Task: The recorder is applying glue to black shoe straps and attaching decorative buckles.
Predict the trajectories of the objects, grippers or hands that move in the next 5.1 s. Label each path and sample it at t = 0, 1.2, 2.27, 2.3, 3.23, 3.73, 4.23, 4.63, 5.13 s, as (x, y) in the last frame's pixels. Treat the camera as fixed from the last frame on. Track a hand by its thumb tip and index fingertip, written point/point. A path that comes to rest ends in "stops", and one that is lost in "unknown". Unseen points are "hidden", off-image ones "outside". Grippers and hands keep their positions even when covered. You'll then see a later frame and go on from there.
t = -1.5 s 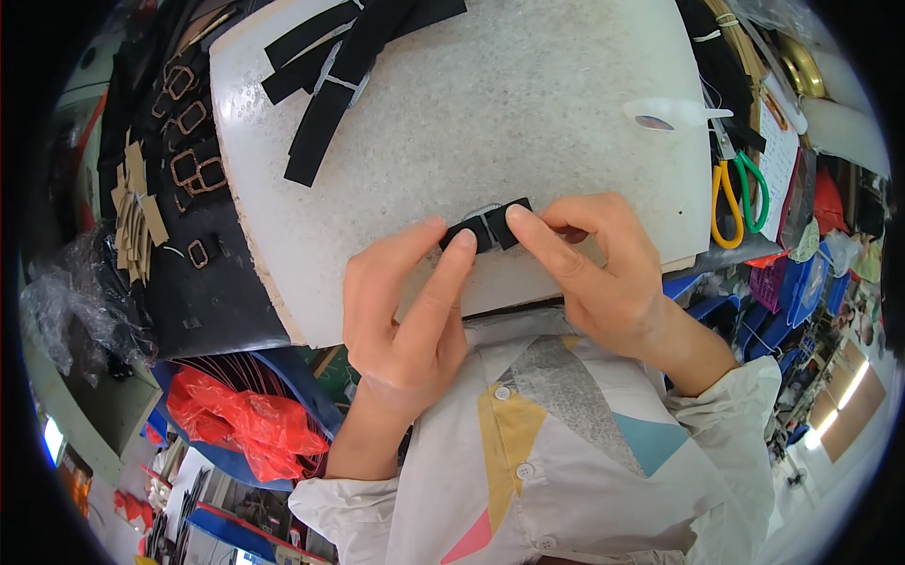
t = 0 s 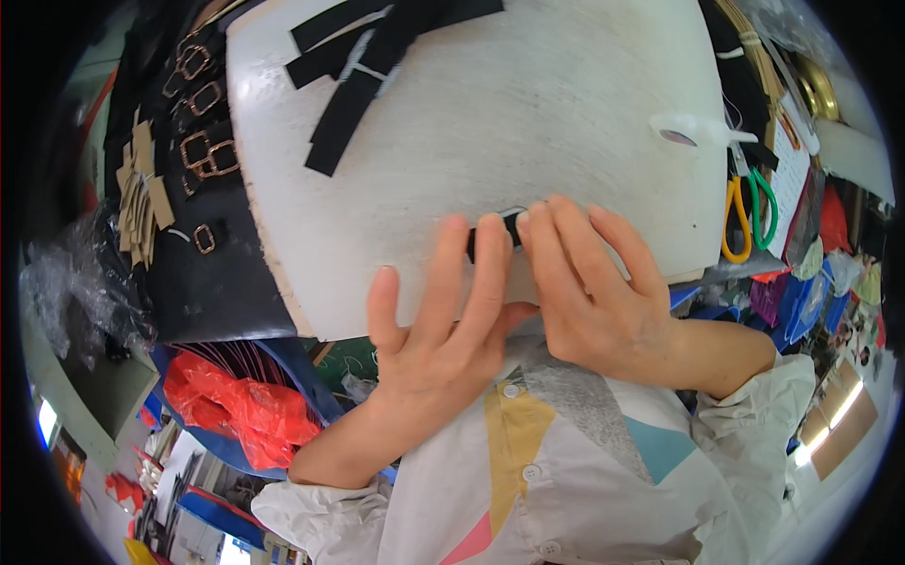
black strap with decorative buckle: (506, 232) (507, 235) (211, 235) stops
black strap with decorative buckle: (368, 71) (368, 71) (368, 71) (368, 71) (515, 205) (532, 216) stops
small white glue bottle: (690, 131) (690, 131) (690, 131) (690, 131) (712, 202) (588, 221) (570, 242) (588, 212) (698, 132)
left hand: (520, 288)/(487, 242) (458, 240)/(470, 213) (266, 185)/(241, 176) (309, 169)/(280, 157) (450, 230)/(442, 197) (473, 262)/(468, 237) unknown
right hand: (554, 270)/(550, 233) (569, 246)/(538, 204) (672, 158)/(711, 118) (665, 146)/(708, 101) (670, 222)/(693, 168) (622, 257)/(600, 206) (618, 286)/(599, 224) (624, 257)/(607, 203) (682, 135)/(707, 106)

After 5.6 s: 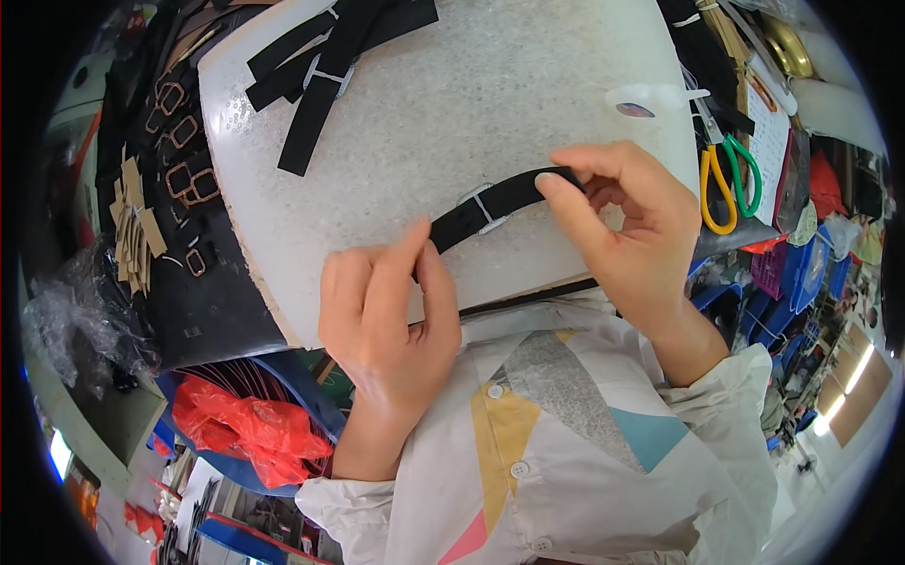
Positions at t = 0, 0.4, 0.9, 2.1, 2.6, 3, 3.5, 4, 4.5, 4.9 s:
black strap with decorative buckle: (482, 209) (479, 210) (485, 209) (485, 214) (483, 210) (481, 211) (211, 238) (225, 240) stops
black strap with decorative buckle: (328, 76) (328, 76) (328, 76) (328, 76) (328, 76) (328, 76) (328, 76) (369, 88) (463, 199) (464, 200)
small white glue bottle: (648, 102) (648, 102) (648, 102) (648, 102) (648, 102) (648, 102) (648, 102) (657, 110) (529, 194) (534, 163)
left hand: (422, 250)/(424, 230) (454, 247)/(462, 216) (462, 246)/(466, 212) (511, 278)/(451, 234) (470, 255)/(463, 227) (404, 220)/(422, 193) (199, 249)/(191, 241) (352, 158)/(333, 141) (426, 254)/(421, 233) (427, 257)/(419, 232)
right hand: (543, 191)/(554, 149) (536, 241)/(517, 201) (541, 245)/(513, 197) (534, 255)/(520, 204) (545, 232)/(512, 191) (531, 196)/(503, 164) (603, 192)/(595, 160) (619, 129)/(633, 72) (582, 212)/(542, 175) (581, 225)/(543, 164)

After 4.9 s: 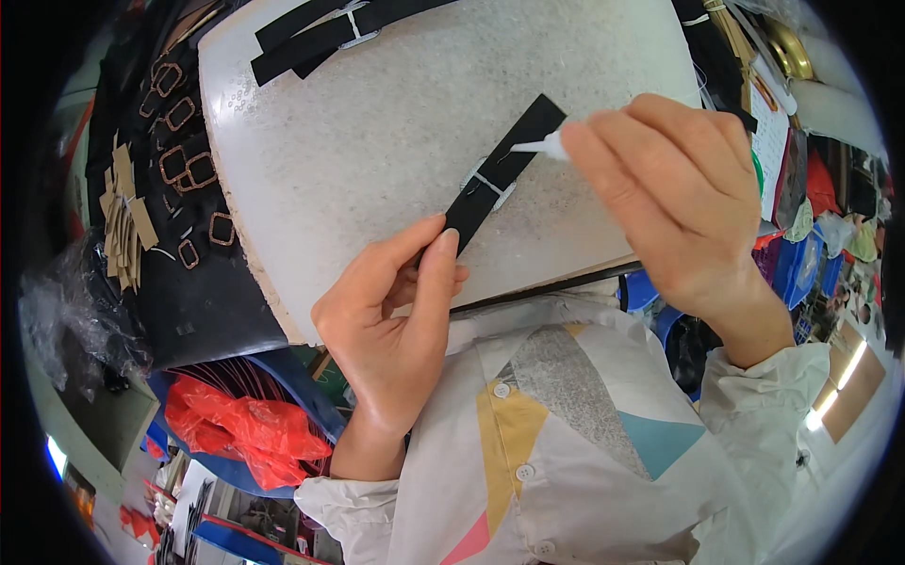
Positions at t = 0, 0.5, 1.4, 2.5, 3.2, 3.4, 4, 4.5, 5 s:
black strap with decorative buckle: (488, 184) (491, 194) (488, 198) (490, 214) (489, 217) (489, 219) (495, 221) (304, 240) (246, 306)
small white glue bottle: (568, 145) (665, 109) (663, 81) stops
left hand: (443, 244)/(435, 218) (435, 244)/(430, 220) (450, 225)/(453, 196) (444, 270)/(472, 217) (492, 278)/(458, 229) (510, 288)/(452, 232) (495, 281)/(463, 234) (256, 270)/(260, 251) (275, 92)/(245, 72)
right hand: (605, 212)/(574, 148) (643, 135)/(642, 89) (547, 187)/(543, 151) (551, 251)/(522, 201) (538, 248)/(519, 213) (535, 250)/(524, 223) (539, 254)/(526, 231) (624, 166)/(597, 132) (637, 92)/(663, 39)

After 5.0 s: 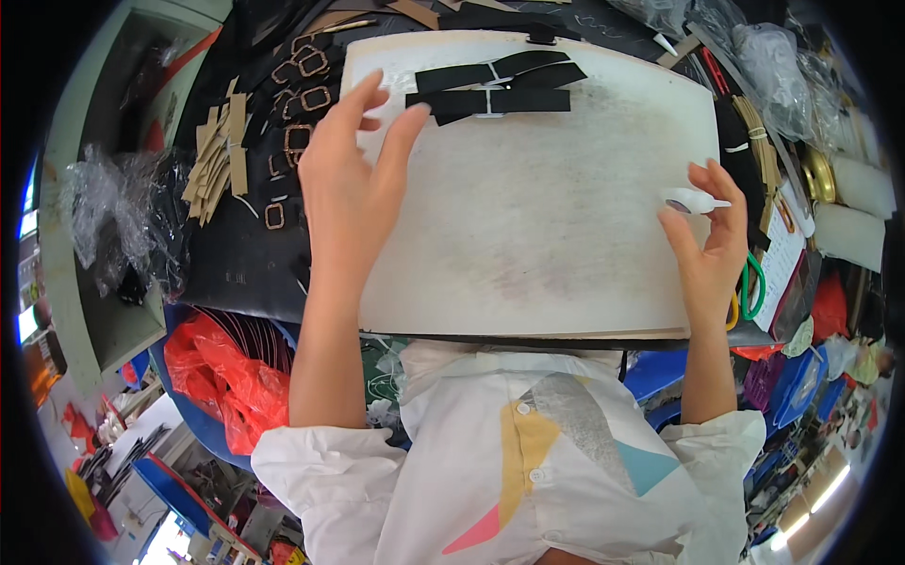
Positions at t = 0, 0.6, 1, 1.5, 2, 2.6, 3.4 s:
black strap with decorative buckle: (489, 102) (546, 245) (549, 245) (549, 247) (549, 248) (540, 264) (540, 261)
small white glue bottle: (690, 202) (645, 251) (588, 253) (589, 256) (642, 233) (689, 209) (689, 209)
left hand: (409, 125)/(391, 96) (495, 287)/(497, 264) (491, 288)/(494, 266) unknown
right hand: (670, 207)/(702, 167) (641, 265)/(647, 232) (618, 289)/(597, 244) (620, 301)/(602, 250) (657, 252)/(654, 218) (634, 263)/(657, 237) (572, 297)/(559, 261)

